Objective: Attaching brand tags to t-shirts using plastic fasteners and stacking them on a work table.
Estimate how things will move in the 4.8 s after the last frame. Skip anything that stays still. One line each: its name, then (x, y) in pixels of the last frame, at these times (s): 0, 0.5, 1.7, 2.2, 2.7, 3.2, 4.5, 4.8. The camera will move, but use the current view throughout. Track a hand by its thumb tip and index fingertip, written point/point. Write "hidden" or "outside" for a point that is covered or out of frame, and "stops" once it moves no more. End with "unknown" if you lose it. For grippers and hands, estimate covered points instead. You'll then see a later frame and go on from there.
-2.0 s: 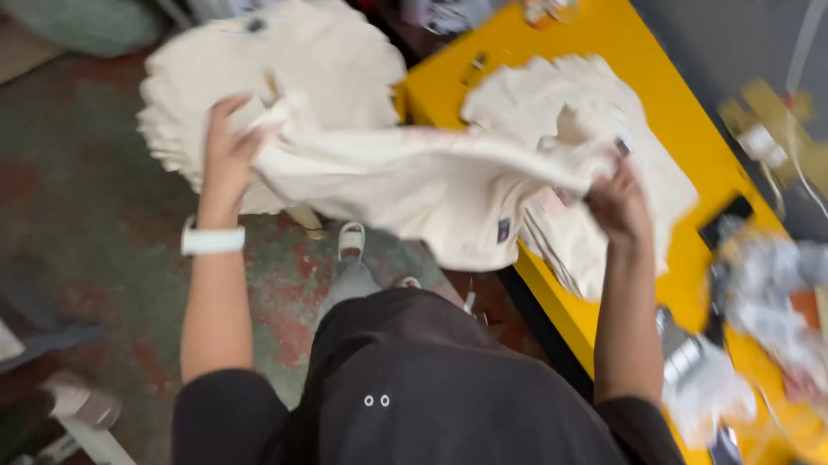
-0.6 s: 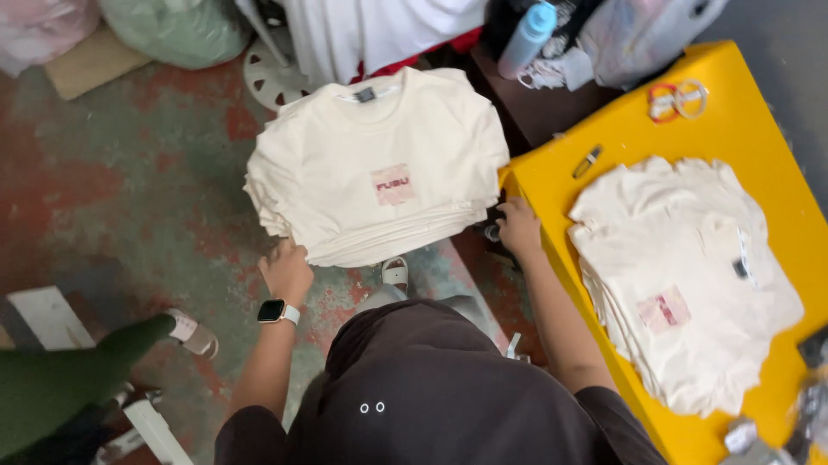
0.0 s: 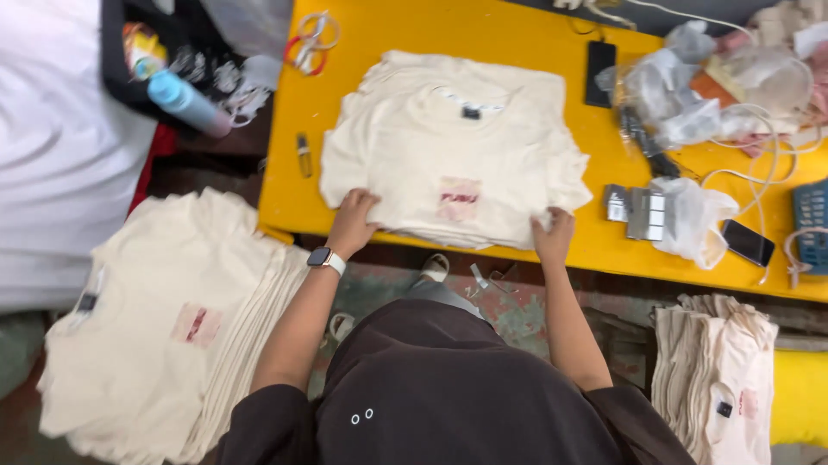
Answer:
long black-and-white hang tag: hidden hidden (651, 209) (657, 219) (550, 209) (567, 213) (563, 154) (450, 131)
small barcode tag: hidden hidden (611, 208) (611, 208) (613, 210) (608, 215) (556, 150) (444, 118)
thin black string fastener: hidden hidden hidden hidden hidden hidden (685, 136) (506, 179)
left hand: (377, 226)/(378, 202) (484, 144)/(481, 125) (485, 141)/(484, 120) (551, 184)/(558, 175) (549, 195)/(546, 192) (576, 207)/(574, 205) (562, 141)/(562, 135) (447, 117)/(444, 110)
right hand: (534, 219)/(551, 209) (588, 185)/(595, 183) (648, 204)/(665, 207) (660, 212)/(668, 211) (622, 215)/(625, 228) (620, 218)/(617, 222) (678, 141)/(677, 134) (509, 178)/(503, 170)

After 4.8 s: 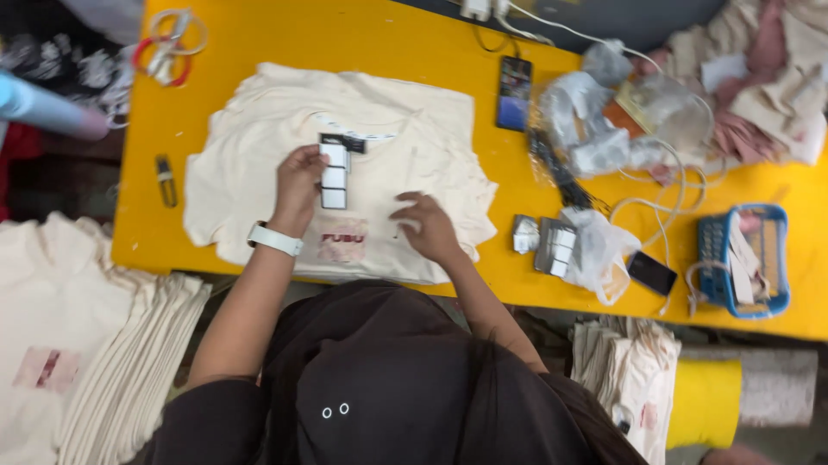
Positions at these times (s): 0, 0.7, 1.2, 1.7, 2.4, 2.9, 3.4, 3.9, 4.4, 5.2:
long black-and-white hang tag: (334, 172) (339, 211) (338, 189) (336, 191) (337, 185) (337, 182) (342, 187) (338, 202) (337, 198) (340, 188)
small barcode tag: (333, 152) (351, 194) (350, 174) (348, 176) hidden hidden hidden (349, 185) (345, 184) hidden
thin black string fastener: (397, 226) (381, 194) (389, 164) (359, 176) (359, 184) (364, 185) (366, 187) (359, 182) (353, 180) (350, 182)
left hand: (329, 157)/(326, 149) (344, 194)/(340, 186) (338, 172)/(334, 168) (336, 175)/(334, 171) (322, 182)/(336, 179) (324, 183)/(333, 175) (324, 189)/(335, 182) (331, 183)/(331, 172) (329, 183)/(329, 173) (327, 188)/(332, 180)
right hand: (401, 225)/(393, 217) (352, 183)/(362, 174) (388, 162)/(388, 159) (354, 174)/(349, 170) (356, 190)/(354, 188) (362, 193)/(358, 189) (364, 191)/(361, 188) (356, 182)/(353, 180) (351, 181)/(348, 178) (347, 180)/(344, 179)

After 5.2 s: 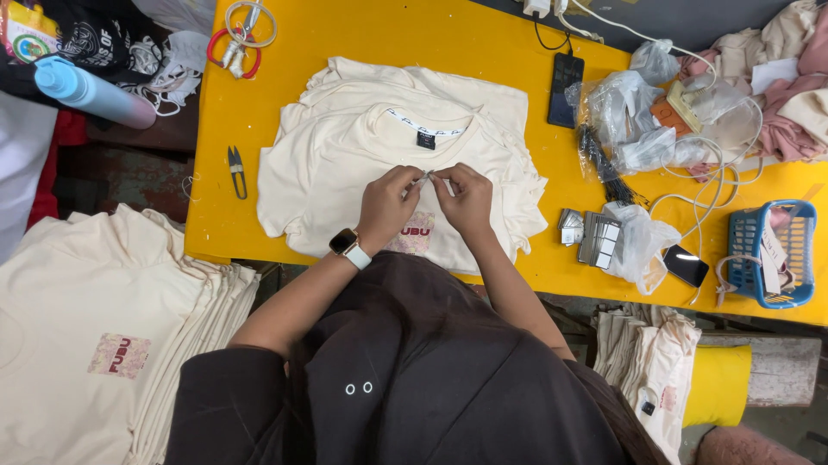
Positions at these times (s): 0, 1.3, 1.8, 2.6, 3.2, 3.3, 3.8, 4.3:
long black-and-white hang tag: (420, 183) (411, 210) (411, 210) (423, 197) (415, 198) (413, 191) stops
small barcode tag: hidden (431, 198) (431, 198) (438, 184) (427, 179) (424, 172) stops
thin black string fastener: (437, 178) (442, 170) (439, 168) (446, 167) (423, 145) (420, 139) (418, 137) (411, 137)
left hand: (416, 184)/(423, 177) (423, 140)/(424, 142) (425, 143)/(425, 144) (419, 179)/(429, 176) (432, 159)/(433, 159) (419, 146)/(421, 146) (405, 136)/(413, 138) (400, 133)/(409, 137)
right hand: (433, 177)/(432, 176) (445, 153)/(448, 139) (443, 155)/(443, 121) (468, 145)/(468, 142) (408, 120)/(410, 117) (409, 120)/(409, 114) (416, 123)/(419, 120) (412, 131)/(409, 112)

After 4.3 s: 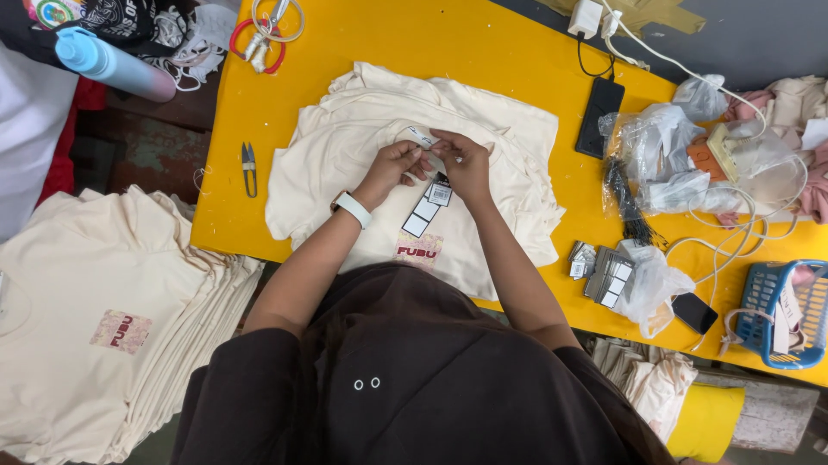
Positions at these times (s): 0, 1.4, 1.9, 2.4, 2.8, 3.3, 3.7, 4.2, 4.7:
cream FUBU t-shirt: (414, 201) (408, 206) (410, 211) (359, 360) (209, 458) outside (144, 260) stops
cream FUBU t-shirt: hidden hidden hidden (404, 248) (404, 248) (404, 248) (404, 248) (422, 223) (447, 213)
left hand: (420, 150)/(428, 156) (244, 185)/(256, 208) (268, 235)/(268, 241) outside outside outside outside/(102, 461) (343, 260)/(347, 244) (308, 199)/(297, 197)
right hand: (432, 151)/(432, 131) (521, 285)/(518, 290) (559, 280)/(564, 287) (526, 284)/(540, 298) (288, 349)/(272, 292) outside (252, 299)/(245, 284) (491, 283)/(502, 277) (608, 231)/(597, 216)

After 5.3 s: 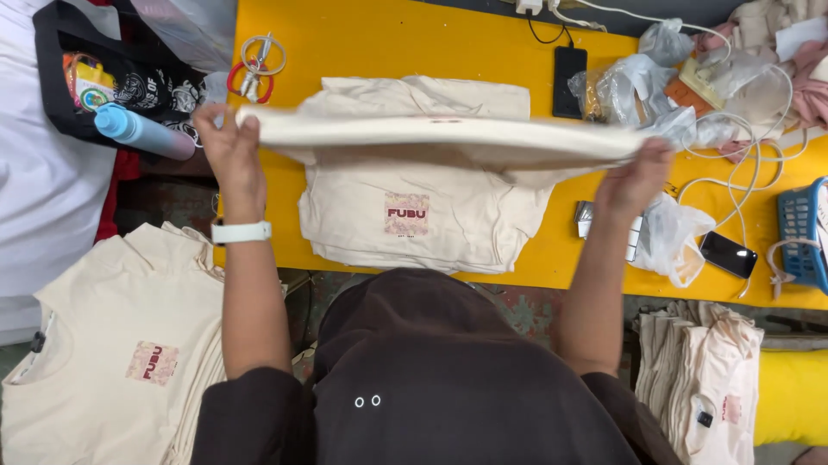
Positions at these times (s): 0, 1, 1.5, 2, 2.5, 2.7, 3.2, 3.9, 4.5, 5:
cream FUBU t-shirt: (440, 136) (422, 134) (408, 189) stops
small barcode tag: hidden hidden (589, 221) (518, 217) (548, 226) (546, 202) (520, 196) (512, 200) (498, 209) (493, 223)
long black-and-white hang tag: hidden hidden (631, 231) (635, 230) (600, 232) (553, 215) (522, 204) (514, 208) (497, 219) (488, 229)
thin black string fastener: hidden hidden hidden hidden hidden hidden (651, 184) (686, 162) (726, 145) (753, 126)
left hand: (248, 112)/(218, 109) (253, 197)/(259, 185) (443, 224)/(450, 211) (532, 213)/(523, 213) (562, 224)/(559, 214) (557, 199)/(555, 195) (533, 190)/(532, 182) (523, 196)/(523, 187) (507, 208)/(507, 196) (499, 219)/(498, 198)
right hand: (659, 143)/(655, 148) (602, 222)/(594, 214) (587, 228)/(589, 228) (639, 230)/(652, 231) (604, 232)/(611, 227) (592, 210)/(593, 202) (659, 187)/(662, 182) (697, 165)/(705, 158) (756, 139)/(771, 146) (777, 111)/(781, 112)

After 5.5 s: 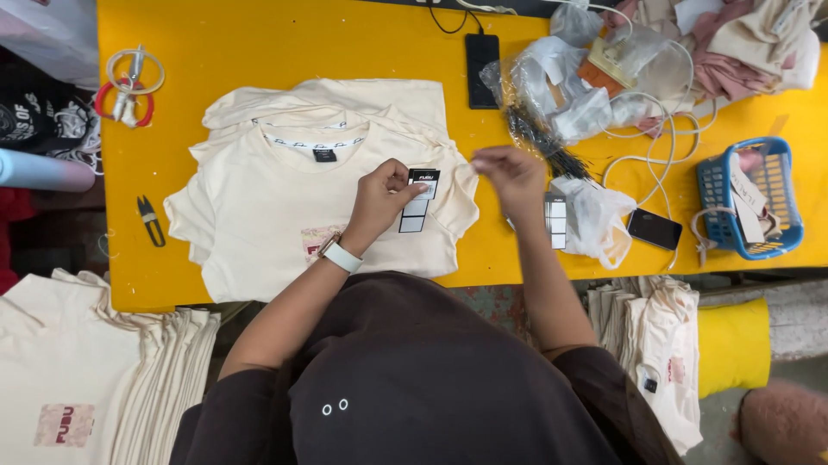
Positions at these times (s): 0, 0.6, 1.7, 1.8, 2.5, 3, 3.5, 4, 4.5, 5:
small barcode tag: (422, 185) (395, 206) (320, 218) (306, 201) (325, 203) (325, 203) (325, 203) (325, 183) (297, 186) (291, 191)
long black-and-white hang tag: (417, 203) (393, 220) (320, 235) (310, 221) (318, 221) (318, 221) (318, 221) (328, 193) (300, 208) (295, 212)
thin black string fastener: (474, 168) (414, 196) (359, 173) (353, 165) (350, 174) (346, 174) (337, 182) (322, 168) (302, 166) (300, 170)
left hand: (422, 186)/(408, 183) (399, 203)/(393, 200) (328, 218)/(324, 200) (316, 198)/(309, 185) (323, 158)/(323, 163) (327, 161)/(327, 161) (318, 162)/(321, 157) (352, 209)/(360, 208) (305, 172)/(304, 170) (303, 175)/(305, 173)
right hand: (471, 163)/(477, 152) (411, 197)/(414, 194) (361, 147)/(366, 145) (359, 140)/(363, 140) (351, 160)/(346, 149) (349, 161)/(341, 129) (334, 159)/(320, 134) (293, 147)/(288, 143) (297, 161)/(289, 160) (297, 165)/(289, 160)

